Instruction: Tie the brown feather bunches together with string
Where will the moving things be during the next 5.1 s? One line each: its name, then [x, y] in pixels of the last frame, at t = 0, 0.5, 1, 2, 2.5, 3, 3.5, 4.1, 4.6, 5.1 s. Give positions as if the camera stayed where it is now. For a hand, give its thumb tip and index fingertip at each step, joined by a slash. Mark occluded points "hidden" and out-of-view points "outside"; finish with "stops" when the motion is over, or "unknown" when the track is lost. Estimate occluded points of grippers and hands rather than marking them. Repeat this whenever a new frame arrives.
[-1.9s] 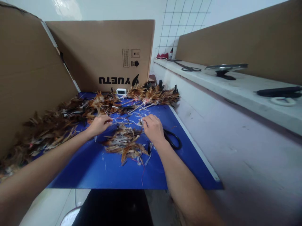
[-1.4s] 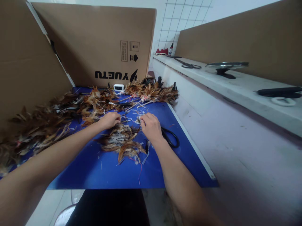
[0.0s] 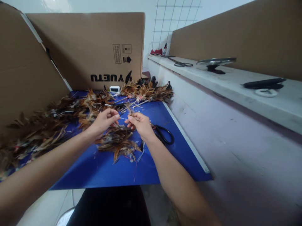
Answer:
small bunch of brown feathers: [129, 111] [125, 117] [118, 120] [118, 122] [117, 119] [104, 111] [105, 109] [109, 111] [113, 114] [116, 118]
left hand: [122, 116]/[118, 115] [126, 126]/[124, 131] [120, 126]/[119, 129] [120, 129]/[119, 130] [117, 125]/[117, 129] [104, 116]/[104, 119] [106, 117]/[105, 121] [109, 120]/[109, 123] [112, 122]/[113, 125] [116, 125]/[116, 128]
right hand: [127, 116]/[129, 118] [122, 121]/[125, 124] [124, 120]/[126, 119] [119, 124]/[121, 124] [122, 122]/[123, 121] [126, 127]/[125, 126] [125, 125]/[124, 127] [120, 122]/[122, 122] [115, 126]/[119, 123] [115, 130]/[119, 124]

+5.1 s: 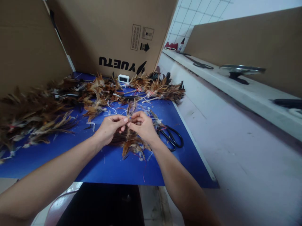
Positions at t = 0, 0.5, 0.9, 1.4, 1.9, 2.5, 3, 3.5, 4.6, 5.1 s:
small bunch of brown feathers: [130, 111] [130, 108] [133, 111] [132, 112] [132, 114] [134, 115] [121, 101] [122, 100] [134, 116] [133, 113]
left hand: [131, 120]/[129, 122] [129, 118]/[128, 120] [131, 123]/[130, 123] [130, 122]/[129, 123] [130, 123]/[129, 125] [132, 123]/[129, 125] [123, 110]/[119, 114] [123, 111]/[119, 114] [132, 120]/[129, 123] [131, 119]/[127, 121]
right hand: [128, 124]/[133, 119] [132, 123]/[130, 118] [131, 121]/[133, 120] [134, 116]/[135, 115] [133, 118]/[134, 117] [131, 121]/[131, 118] [137, 122]/[135, 123] [133, 133]/[134, 135] [133, 129]/[135, 131] [134, 131]/[135, 132]

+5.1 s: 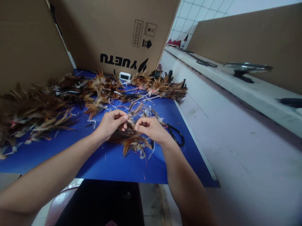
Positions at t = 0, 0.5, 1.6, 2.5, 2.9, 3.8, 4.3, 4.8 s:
small bunch of brown feathers: [134, 111] [136, 113] [135, 116] [135, 117] [136, 117] [136, 113] [140, 114] [139, 113]
left hand: [132, 117]/[129, 119] [134, 118]/[129, 120] [132, 121]/[130, 124] [132, 121]/[131, 124] [132, 122]/[132, 124] [134, 120]/[131, 123] [136, 124]/[133, 128] [134, 121]/[132, 125]
right hand: [136, 129]/[136, 130] [133, 128]/[134, 127] [137, 119]/[135, 121] [136, 120]/[136, 122] [135, 121]/[134, 123] [133, 120]/[134, 120] [133, 119]/[133, 122] [135, 118]/[135, 119]

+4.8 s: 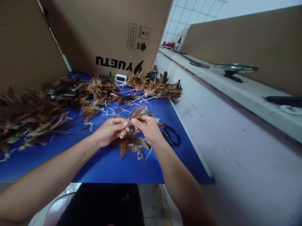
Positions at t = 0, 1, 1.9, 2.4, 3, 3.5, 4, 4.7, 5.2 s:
small bunch of brown feathers: [135, 115] [98, 90] [122, 103] [127, 107] [126, 109] [125, 110] [126, 108] [115, 99] [124, 104]
left hand: [130, 123]/[128, 127] [103, 100]/[102, 102] [122, 113]/[120, 117] [125, 117]/[124, 118] [125, 118]/[124, 120] [125, 119]/[125, 121] [126, 119]/[125, 122] [118, 110]/[117, 113] [122, 114]/[119, 118]
right hand: [131, 120]/[131, 121] [124, 118]/[123, 119] [131, 112]/[136, 108] [130, 111]/[134, 108] [129, 112]/[130, 111] [130, 113]/[126, 114] [128, 115]/[123, 114] [120, 121]/[121, 121] [130, 115]/[128, 116]

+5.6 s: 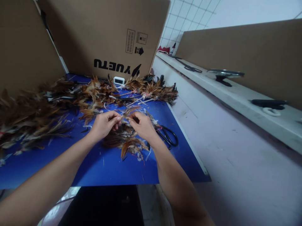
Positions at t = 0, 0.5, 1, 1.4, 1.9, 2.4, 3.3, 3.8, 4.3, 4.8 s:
small bunch of brown feathers: [129, 113] [130, 114] [130, 116] [130, 115] [127, 108] [130, 111] [129, 109] [109, 95] [108, 93] [113, 98]
left hand: [122, 118]/[120, 122] [120, 118]/[120, 122] [121, 119]/[121, 122] [122, 119]/[122, 123] [124, 118]/[120, 122] [128, 121]/[123, 126] [125, 120]/[122, 123] [112, 107]/[111, 109] [111, 105]/[109, 108] [115, 110]/[113, 113]
right hand: [130, 120]/[128, 120] [130, 120]/[128, 122] [130, 120]/[128, 121] [131, 120]/[128, 120] [129, 117]/[132, 109] [122, 120]/[126, 123] [126, 117]/[127, 117] [126, 121]/[124, 120] [129, 119]/[127, 119] [133, 115]/[132, 116]

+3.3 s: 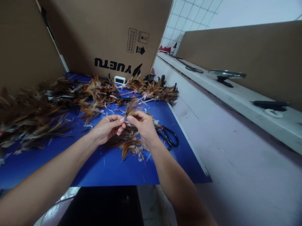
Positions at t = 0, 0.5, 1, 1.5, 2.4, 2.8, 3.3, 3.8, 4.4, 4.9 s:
small bunch of brown feathers: [131, 109] [111, 95] [109, 92] [115, 97] [122, 102] [128, 108] [126, 107] [126, 106] [127, 106] [127, 107]
left hand: [127, 120]/[124, 123] [114, 106]/[112, 108] [112, 105]/[111, 108] [117, 110]/[115, 113] [123, 115]/[120, 117] [127, 120]/[124, 121] [126, 119]/[123, 121] [127, 118]/[123, 122] stops
right hand: [127, 117]/[128, 117] [127, 121]/[125, 119] [130, 119]/[128, 119] [134, 115]/[133, 116] [132, 117]/[134, 117] [126, 122]/[127, 119] [137, 112]/[138, 111] [133, 114]/[134, 112] [130, 116]/[130, 114] [128, 117]/[129, 117]

